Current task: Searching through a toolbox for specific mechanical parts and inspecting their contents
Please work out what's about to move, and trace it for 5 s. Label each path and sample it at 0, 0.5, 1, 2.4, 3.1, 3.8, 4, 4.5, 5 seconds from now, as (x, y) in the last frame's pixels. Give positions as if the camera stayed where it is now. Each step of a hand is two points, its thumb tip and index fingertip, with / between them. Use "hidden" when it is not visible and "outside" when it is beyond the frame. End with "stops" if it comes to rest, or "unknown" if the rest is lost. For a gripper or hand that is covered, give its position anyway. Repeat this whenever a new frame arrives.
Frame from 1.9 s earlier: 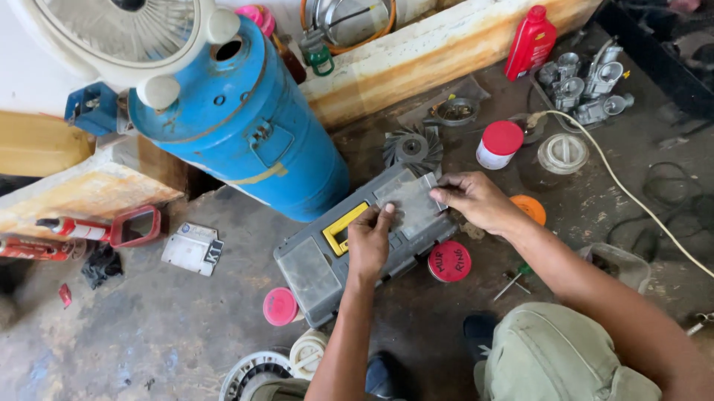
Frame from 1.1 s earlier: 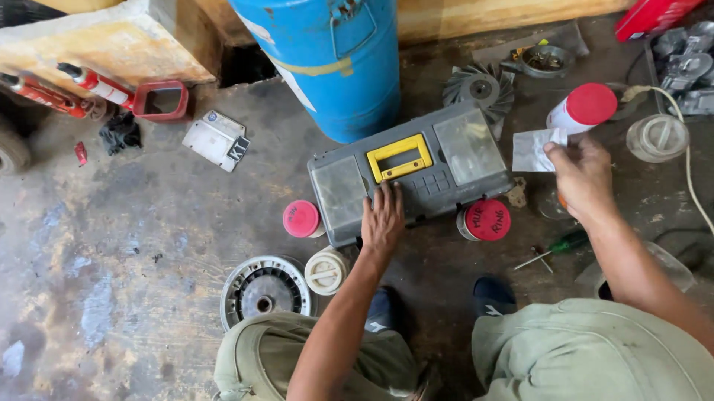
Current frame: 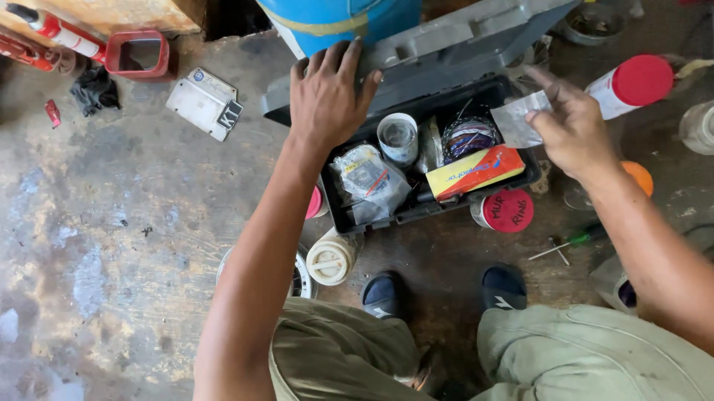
grey toolbox with yellow handle: (417, 120) (420, 127) (416, 129) (416, 129) (416, 129) (413, 136) (441, 138) (415, 149) (401, 152)
small clear plastic bag of parts: (520, 118) (473, 156) (439, 184) (457, 168) (448, 181) (433, 186) (525, 153) (519, 171) (513, 189)
clear zip bag with red stripe: (373, 180) (378, 187) (416, 163) (437, 142) (426, 147) (376, 197) (376, 197) hidden hidden
crumpled printed plastic parts packet: (358, 168) (358, 168) (372, 172) (355, 142) (377, 198) (347, 212) (347, 212) hidden hidden
left hand: (378, 72)/(354, 38) (377, 92)/(362, 43) (362, 172)/(359, 153) (344, 147)/(340, 137) (365, 202)/(363, 184) (315, 126)/(283, 92) (344, 156)/(330, 132) (365, 215)/(388, 193) (384, 230)/(390, 175)
right hand: (535, 118)/(529, 75) (391, 205)/(420, 191) (448, 184)/(453, 179) (468, 159)/(471, 153) (461, 159)/(461, 152) (428, 190)/(427, 184) (529, 129)/(519, 147) (543, 184)/(534, 186) (481, 189)/(489, 162)

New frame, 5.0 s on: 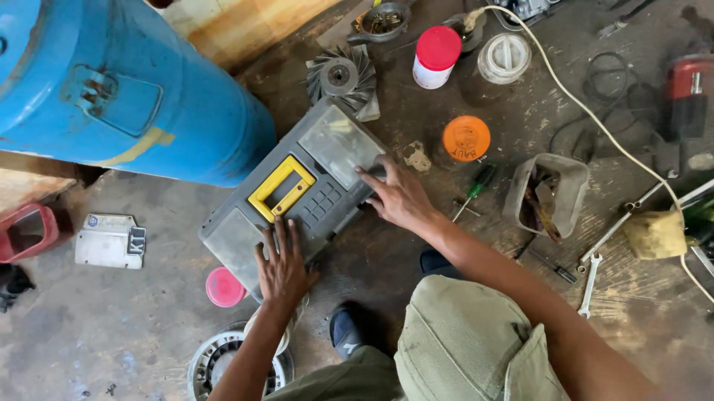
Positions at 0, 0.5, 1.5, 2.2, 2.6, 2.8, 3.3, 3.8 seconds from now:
small clear plastic bag of parts: (390, 188) (394, 205) (396, 206) (437, 206) (472, 217) (485, 216) (485, 211) (483, 206)
green-handled screwdriver: (473, 193) (473, 193) (473, 193) (473, 193) (518, 210) (526, 227) stops
short thin metal pin: (467, 208) (467, 208) (467, 208) (485, 241) (501, 250) hidden hidden hidden
left hand: (313, 271)/(291, 222) (332, 257)/(294, 213) (385, 214)/(382, 206) (428, 213)/(424, 204) (464, 219)/(458, 211) (480, 217)/(471, 209) (479, 215)/(471, 209) (473, 209)/(467, 203)
right hand: (370, 198)/(363, 174) (393, 200)/(391, 175) (480, 227)/(489, 210) (488, 243)/(496, 243) (485, 256)/(492, 270) (522, 234)/(515, 250) (523, 228)/(523, 248) (505, 212)/(496, 205)

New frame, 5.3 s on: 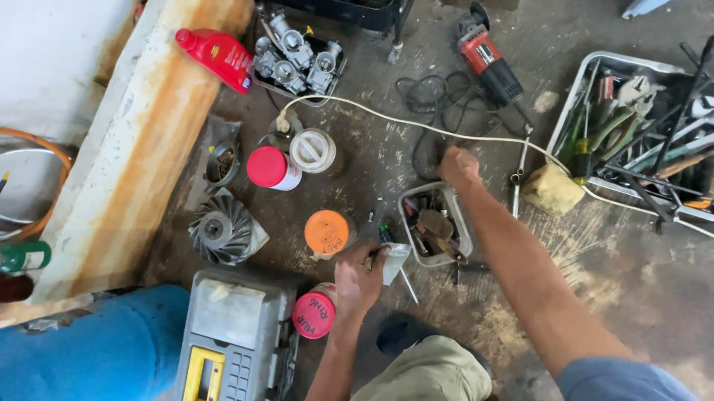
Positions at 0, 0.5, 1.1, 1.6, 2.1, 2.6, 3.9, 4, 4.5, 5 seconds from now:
small clear plastic bag of parts: (393, 261) (422, 252) (392, 256) (326, 285) (292, 276) (269, 283) (277, 293) (278, 289) (280, 285) (277, 281)
left hand: (391, 248)/(382, 248) (417, 245)/(410, 241) (380, 250)/(377, 248) (323, 275)/(308, 273) (293, 293)/(290, 288) (270, 308)/(273, 298) (286, 325)/(277, 316) (282, 327)/(274, 317) (282, 315)/(277, 308) (288, 320)/(280, 311)
right hand: (452, 159)/(447, 159) (525, 163)/(527, 169) (393, 247)/(396, 244) (335, 278)/(336, 276) (308, 293)/(304, 292) (289, 303)/(286, 303) (293, 292)/(296, 296) (294, 293)/(289, 292) (297, 294)/(297, 295) (301, 286)/(296, 288)

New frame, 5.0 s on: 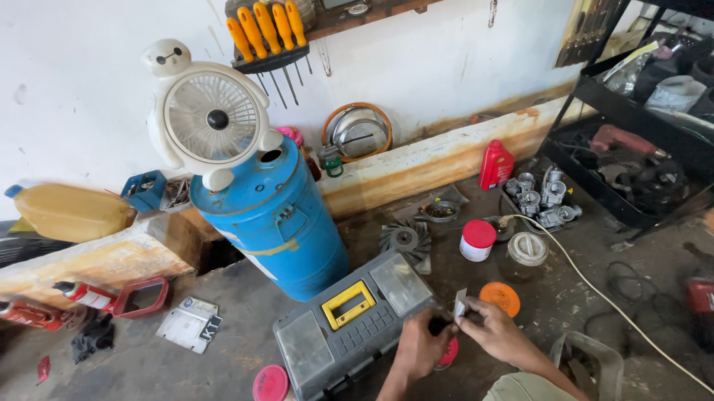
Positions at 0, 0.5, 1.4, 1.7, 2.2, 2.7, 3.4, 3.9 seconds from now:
small clear plastic bag of parts: (460, 304) (453, 304) (442, 304) (434, 298) (434, 309) (434, 313) (428, 312) (424, 306)
left hand: (454, 330)/(449, 321) (446, 327)/(442, 323) (462, 337)/(428, 281) (444, 320)/(419, 278) (446, 328)/(420, 288) (444, 336)/(423, 294) (443, 332)/(422, 298) (435, 317)/(423, 288)
right hand: (462, 323)/(456, 321) (455, 321)/(456, 325) (448, 301)/(440, 290) (437, 292)/(437, 283) (443, 309)/(438, 302) (444, 317)/(448, 317) (449, 315)/(447, 317) (449, 319)/(454, 318)

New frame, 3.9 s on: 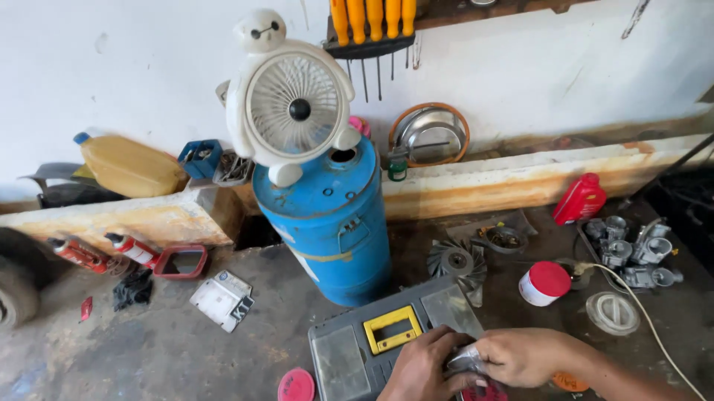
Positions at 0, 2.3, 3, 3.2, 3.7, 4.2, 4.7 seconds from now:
small clear plastic bag of parts: (465, 361) hidden outside outside outside (676, 246) (590, 258)
left hand: (480, 384)/(469, 345) outside unknown
right hand: (488, 378)/(494, 379) outside outside outside outside outside outside

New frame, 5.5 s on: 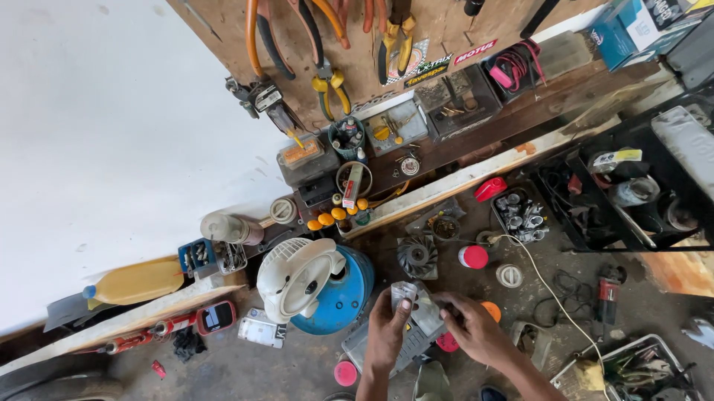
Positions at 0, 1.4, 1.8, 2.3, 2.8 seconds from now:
small clear plastic bag of parts: (406, 296) (382, 292) (374, 300) (359, 328) (349, 347)
small round silver metal part: (409, 166) (412, 136) (394, 105) (353, 156) (462, 151)
left hand: (408, 301)/(408, 289) (386, 298)/(383, 285) (377, 306)/(375, 292) (362, 335)/(358, 321) (350, 350)/(352, 330)
right hand: (442, 316)/(434, 300) (424, 125)/(424, 125) (391, 105)/(395, 102) (351, 164)/(351, 155) (465, 157)/(464, 146)

